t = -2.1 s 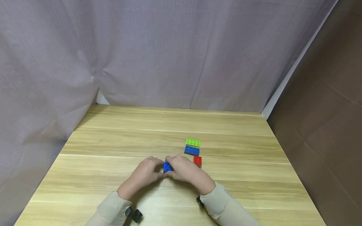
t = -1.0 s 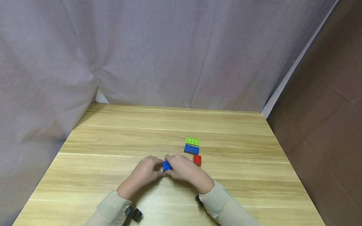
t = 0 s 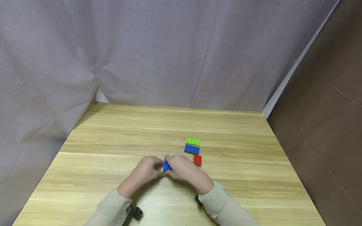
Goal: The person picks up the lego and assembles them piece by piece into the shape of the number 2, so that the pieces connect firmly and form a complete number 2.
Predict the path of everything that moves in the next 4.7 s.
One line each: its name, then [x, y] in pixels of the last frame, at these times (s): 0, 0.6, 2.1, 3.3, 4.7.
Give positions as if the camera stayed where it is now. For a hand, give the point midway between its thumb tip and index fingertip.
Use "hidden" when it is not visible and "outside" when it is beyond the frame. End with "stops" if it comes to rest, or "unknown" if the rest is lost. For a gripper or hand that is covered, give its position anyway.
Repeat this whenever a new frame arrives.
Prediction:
right hand: [172, 168] [172, 169] [174, 167] [184, 158] [200, 152]

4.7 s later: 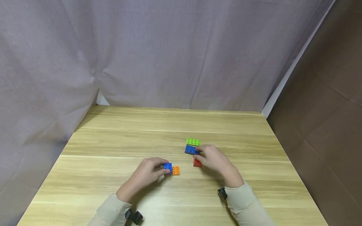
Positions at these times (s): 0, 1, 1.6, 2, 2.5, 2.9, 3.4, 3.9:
long rectangular blue lego brick: [192, 150] [192, 150] [192, 149] [189, 148] [184, 149] [184, 150] [180, 153] [175, 162]
right hand: [200, 152] [200, 151] [199, 150] [196, 148] [191, 149] [190, 150] [187, 153] [181, 162]

